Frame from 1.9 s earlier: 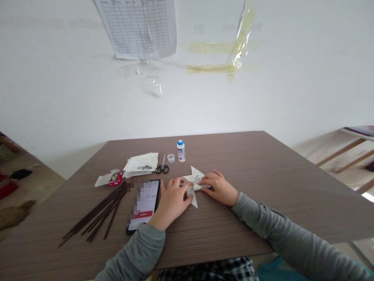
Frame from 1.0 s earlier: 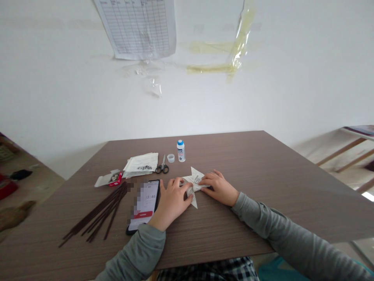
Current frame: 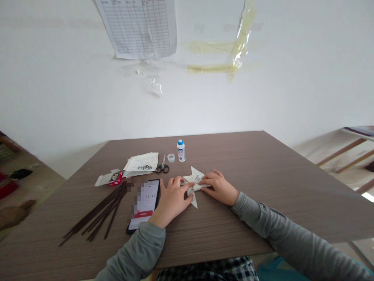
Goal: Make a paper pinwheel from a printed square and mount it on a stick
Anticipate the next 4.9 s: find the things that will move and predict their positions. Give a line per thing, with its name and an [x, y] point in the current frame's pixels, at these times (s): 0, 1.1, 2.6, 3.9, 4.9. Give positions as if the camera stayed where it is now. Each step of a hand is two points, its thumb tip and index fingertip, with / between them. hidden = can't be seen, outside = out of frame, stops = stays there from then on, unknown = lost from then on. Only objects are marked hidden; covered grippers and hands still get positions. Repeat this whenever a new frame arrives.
left hand: [190, 194]/[194, 185] [189, 194]/[192, 184] [189, 194]/[194, 185] [179, 190]/[183, 178] [189, 192]/[190, 180]

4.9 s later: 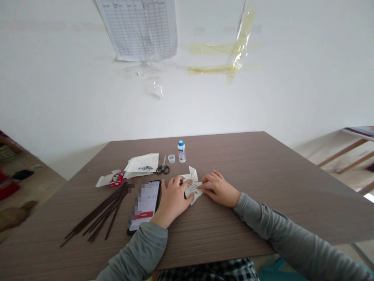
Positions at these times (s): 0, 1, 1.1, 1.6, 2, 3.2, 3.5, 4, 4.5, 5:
glue bottle with blue top: [182, 151] [182, 151] [182, 151] [182, 151] [182, 151] [183, 153] [183, 154] [197, 154] [206, 162] [208, 169]
left hand: [190, 193]/[191, 181] [190, 193]/[191, 181] [189, 193]/[191, 181] [189, 193]/[191, 185] [188, 194]/[191, 181] [181, 196]/[186, 187] [181, 196]/[186, 188] [184, 197]/[188, 188] [189, 199]/[192, 189] [189, 199]/[193, 189]

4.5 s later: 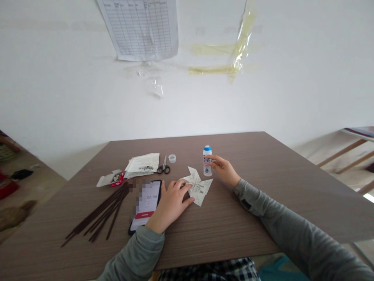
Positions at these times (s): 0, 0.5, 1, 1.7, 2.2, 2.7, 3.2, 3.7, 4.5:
glue bottle with blue top: [207, 161] [210, 168] [206, 169] [200, 173] [200, 173] [209, 164] [209, 161] [209, 160] [192, 153]
right hand: [205, 164]/[203, 159] [205, 170]/[203, 159] [197, 176]/[201, 175] [193, 180]/[200, 179] [193, 180]/[199, 179] [200, 170]/[200, 164] [209, 164]/[205, 155] [209, 163]/[202, 159] [194, 155]/[186, 154]

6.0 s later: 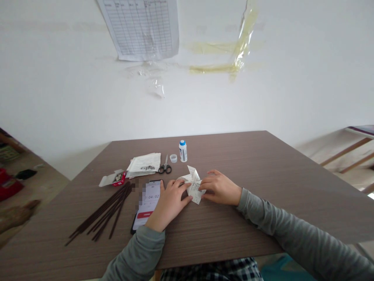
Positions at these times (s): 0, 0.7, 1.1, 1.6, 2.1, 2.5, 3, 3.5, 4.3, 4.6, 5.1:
right hand: [200, 195]/[197, 193] [199, 192]/[197, 192] [203, 187]/[198, 191] [200, 183]/[198, 183] stops

